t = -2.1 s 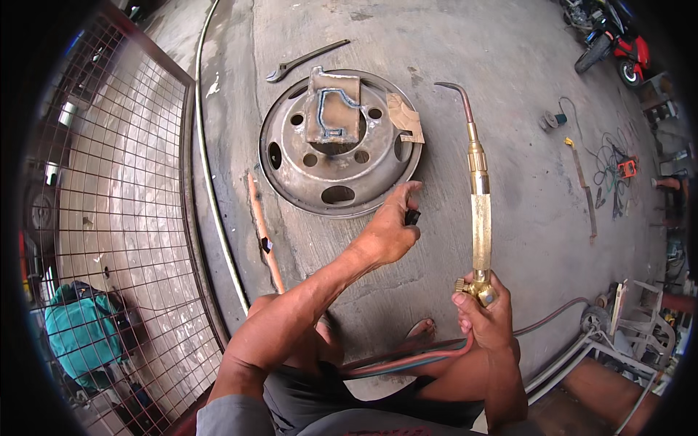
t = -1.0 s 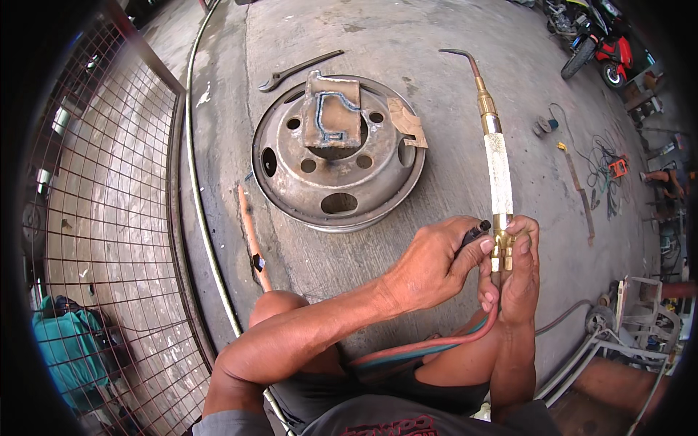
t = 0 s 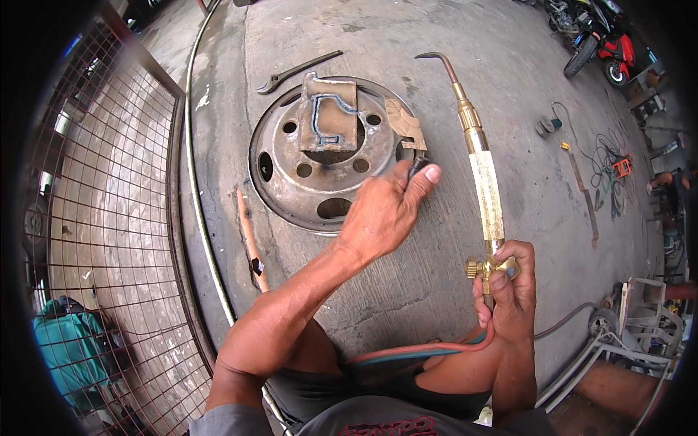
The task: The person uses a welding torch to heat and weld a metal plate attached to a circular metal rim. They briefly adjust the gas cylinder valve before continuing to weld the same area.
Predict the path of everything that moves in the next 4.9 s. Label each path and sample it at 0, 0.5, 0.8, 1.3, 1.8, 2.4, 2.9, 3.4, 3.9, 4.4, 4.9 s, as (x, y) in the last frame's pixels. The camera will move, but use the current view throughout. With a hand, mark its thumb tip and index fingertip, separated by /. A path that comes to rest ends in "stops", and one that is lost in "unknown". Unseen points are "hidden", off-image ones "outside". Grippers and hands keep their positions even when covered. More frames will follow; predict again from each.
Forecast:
brass welding torch: (483, 170) (439, 191) (430, 196) (431, 188) (418, 193) (438, 176) (436, 168) (339, 187) (351, 199) (410, 193) (391, 194)
small dark lighter: (416, 167) (325, 128) (322, 128) (312, 122) (303, 118) (335, 141) (375, 171) (284, 170) (293, 189) (370, 171) (358, 171)
left hand: (433, 167)/(412, 195) (319, 143)/(315, 133) (324, 141)/(317, 139) (306, 135)/(303, 138) (326, 109)/(308, 128) (399, 165)/(379, 188) (412, 154)/(424, 184) (318, 156)/(336, 173) (324, 168)/(342, 182) (397, 162)/(407, 186) (380, 162)/(391, 191)
right hand: (494, 271)/(498, 258) (464, 295)/(469, 284) (466, 297)/(466, 289) (454, 300)/(464, 282) (449, 308)/(458, 288) (451, 292)/(464, 273) (447, 274)/(463, 259) (380, 273)/(391, 256) (403, 264)/(398, 249) (442, 255)/(446, 251) (416, 251)/(423, 245)

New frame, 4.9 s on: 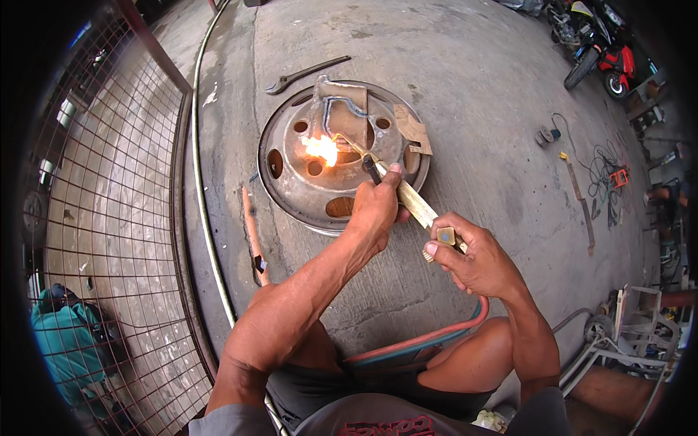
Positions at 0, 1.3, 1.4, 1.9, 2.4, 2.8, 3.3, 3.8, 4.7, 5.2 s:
right hand: (428, 246)/(433, 242) (426, 247)/(430, 240) (426, 247)/(431, 240) (424, 255)/(431, 238) (422, 252)/(435, 231) (423, 259)/(435, 232) (428, 261)/(437, 251) (428, 257)/(444, 260) (424, 257)/(434, 226) (431, 242)/(446, 218)

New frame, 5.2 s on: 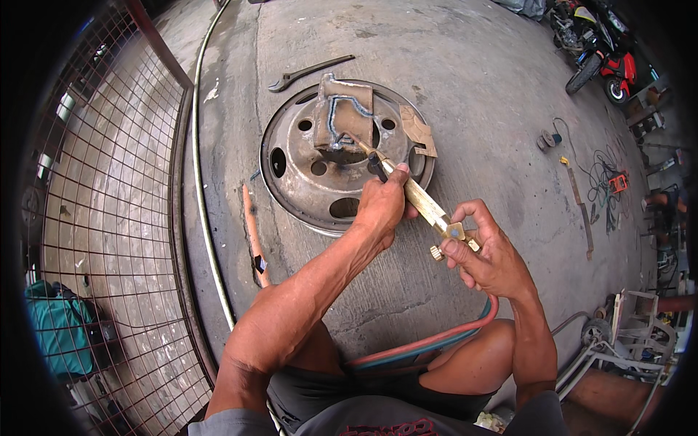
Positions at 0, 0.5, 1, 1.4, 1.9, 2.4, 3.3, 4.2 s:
brass welding torch: (411, 190) (412, 191) (414, 192) (413, 192) (404, 248) hidden hidden hidden
left hand: (402, 164)/(410, 189) (402, 166)/(410, 190) (404, 167)/(412, 191) (402, 161)/(406, 186) (362, 209)/(376, 207) unknown
right hand: (440, 245)/(453, 222) (444, 262)/(450, 220) (445, 262)/(452, 223) (436, 264)/(447, 219) (435, 381)/(461, 294) unknown

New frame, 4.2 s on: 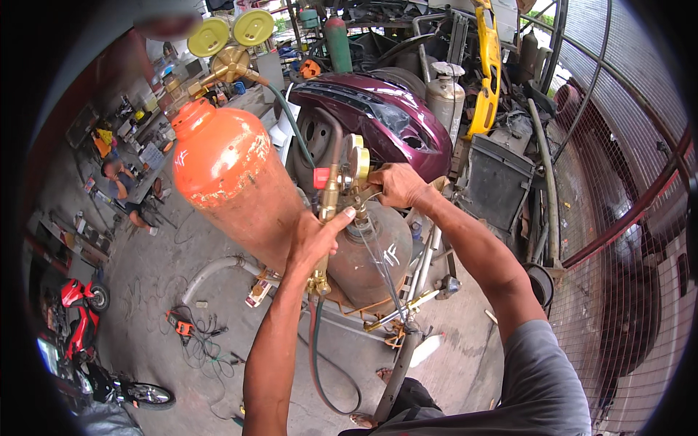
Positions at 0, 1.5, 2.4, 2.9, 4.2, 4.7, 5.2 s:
brass welding torch: (326, 218) (347, 180) (326, 225) (246, 359) outside outside outside
brass gas regulator handle: (377, 181) hidden (351, 206) (351, 206) hidden hidden hidden
orange gas cylinder's valve knob: (170, 83) (170, 83) (170, 83) (196, 66) hidden hidden hidden
left hand: (353, 212)/(338, 223) (355, 185)/(346, 193) (338, 228)/(325, 226) (250, 347)/(254, 356) outside outside outside
right hand: (379, 193)/(373, 186) (380, 221)/(384, 210) (394, 203)/(382, 179) (165, 82)/(183, 64) (193, 376)/(183, 364) outside outside

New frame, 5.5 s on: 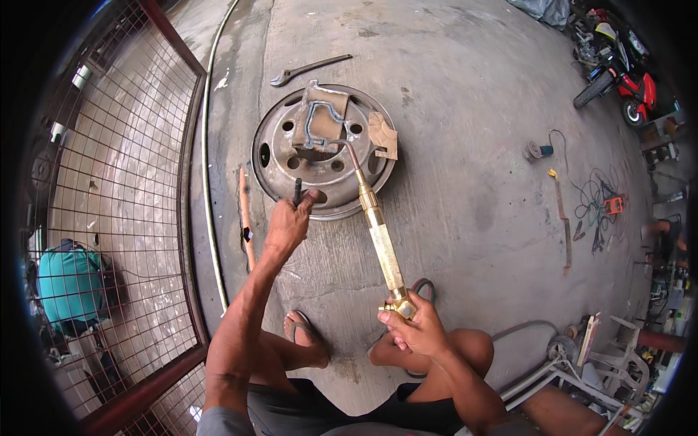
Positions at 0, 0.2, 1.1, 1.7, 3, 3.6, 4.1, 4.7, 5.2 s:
brass welding torch: (380, 231) (362, 226) (324, 211) (368, 143) (352, 197) stops
small dark lighter: (297, 191) (275, 170) (266, 147) (320, 180) (330, 182) stops
left hand: (314, 190)/(305, 216) (277, 184)/(275, 185) (279, 140)/(275, 161) (346, 174)/(349, 194) (352, 177)/(359, 194) (354, 182)/(358, 195) stops
right hand: (380, 313)/(385, 307) (365, 308)/(372, 287) (341, 289)/(348, 277) (382, 222)/(387, 215) (362, 242)/(366, 240) (360, 247)/(366, 243) (362, 250)/(376, 231) (366, 251)/(384, 251) (366, 253)/(382, 248)

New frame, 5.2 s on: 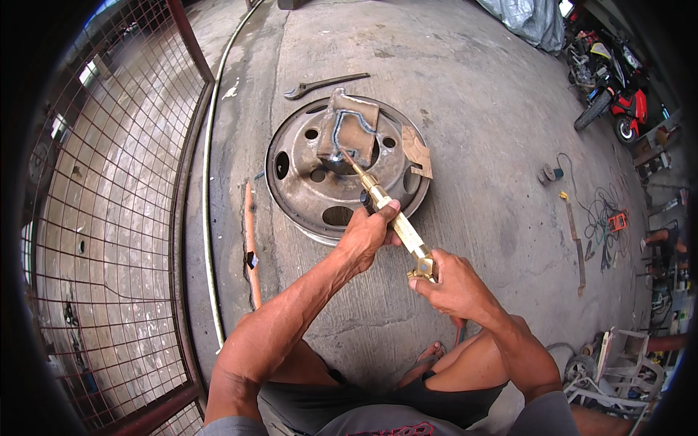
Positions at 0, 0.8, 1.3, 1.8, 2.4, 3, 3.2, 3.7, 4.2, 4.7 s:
right hand: (415, 281)/(430, 276) (415, 280)/(429, 275) (413, 272)/(423, 241) (419, 259)/(423, 247) stops

